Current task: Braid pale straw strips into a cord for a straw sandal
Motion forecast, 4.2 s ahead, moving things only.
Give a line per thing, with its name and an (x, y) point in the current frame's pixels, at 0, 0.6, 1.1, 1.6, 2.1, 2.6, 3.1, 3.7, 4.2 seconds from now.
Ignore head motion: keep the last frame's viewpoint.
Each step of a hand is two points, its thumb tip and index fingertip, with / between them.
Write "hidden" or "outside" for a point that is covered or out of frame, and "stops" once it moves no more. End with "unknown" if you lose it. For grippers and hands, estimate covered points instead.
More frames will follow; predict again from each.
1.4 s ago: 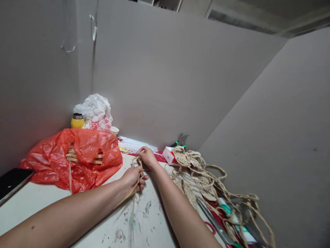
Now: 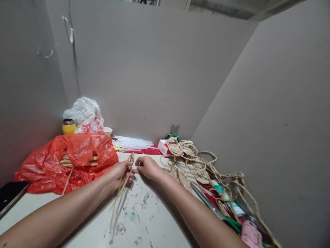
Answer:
left hand: (133, 166)/(131, 167) (134, 168)/(135, 170) (136, 171)/(137, 173) (136, 172)/(137, 175) (135, 175)/(133, 176) (132, 175)/(129, 181) unknown
right hand: (139, 168)/(136, 167) (158, 173)/(155, 173) (132, 176)/(133, 178) (137, 176)/(135, 176) (134, 172)/(138, 177) (134, 174)/(137, 178) (133, 174)/(135, 178) (131, 175)/(138, 178) (135, 176)/(138, 183)

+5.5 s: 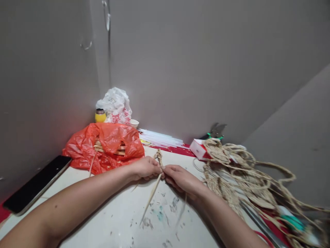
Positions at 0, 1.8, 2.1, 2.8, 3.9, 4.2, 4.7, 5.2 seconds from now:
single pale straw strip: (91, 166) (84, 196) (102, 223) (111, 216) (122, 201) (140, 180) (139, 182) (134, 192)
left hand: (166, 171)/(161, 175) (72, 197)/(69, 205) (100, 212)/(99, 220) (119, 202)/(119, 201) (122, 206)/(117, 211) (152, 174)/(153, 170) (158, 165)/(156, 167) (160, 174)/(160, 177)

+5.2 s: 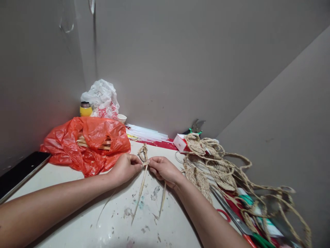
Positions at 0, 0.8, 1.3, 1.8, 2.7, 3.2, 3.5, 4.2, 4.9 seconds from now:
single pale straw strip: (118, 186) (120, 182) (127, 180) (124, 176) (119, 193) hidden hidden hidden hidden
left hand: (143, 167)/(144, 170) (144, 164)/(145, 163) (146, 163)/(147, 167) (144, 163)/(143, 166) (141, 163)/(143, 166) (143, 169)/(143, 163) (142, 160)/(142, 163) (145, 163)/(144, 168) (146, 165)/(143, 170)
right hand: (145, 160)/(149, 167) (145, 159)/(151, 168) (145, 158)/(151, 168) (142, 160)/(150, 168) (143, 161)/(148, 168) (141, 162)/(147, 171) (143, 164)/(148, 169) (143, 165)/(147, 171) (143, 169)/(145, 175)

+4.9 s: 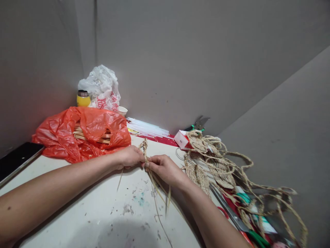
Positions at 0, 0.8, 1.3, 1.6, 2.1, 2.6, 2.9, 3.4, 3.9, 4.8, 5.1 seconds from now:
left hand: (147, 161)/(144, 165) (147, 162)/(142, 167) (150, 159)/(145, 162) (150, 160)/(143, 162) (142, 163)/(140, 168) (141, 186)/(143, 185) (146, 156)/(144, 161) (146, 162)/(144, 169) (147, 163)/(142, 168) (152, 164)/(141, 167) (152, 165)/(142, 168)
right hand: (144, 165)/(145, 171) (142, 169)/(142, 176) (156, 151)/(156, 160) (144, 156)/(147, 168) (145, 161)/(148, 169) (143, 163)/(146, 170) (145, 161)/(147, 167) (145, 166)/(146, 172) (150, 167)/(151, 174) (148, 158)/(151, 166) (148, 161)/(151, 169)

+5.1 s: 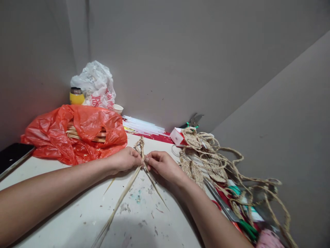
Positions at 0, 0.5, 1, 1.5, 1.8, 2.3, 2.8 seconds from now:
left hand: (148, 162)/(139, 166) (146, 163)/(142, 166) (148, 161)/(140, 166) (140, 163)/(138, 169) (137, 172)/(137, 174) (142, 152)/(142, 155) (145, 161)/(137, 166)
right hand: (145, 159)/(148, 167) (151, 154)/(151, 161) (141, 158)/(145, 171) (144, 163)/(145, 170) (143, 162)/(151, 170) (143, 160)/(147, 166) (141, 165)/(146, 169)

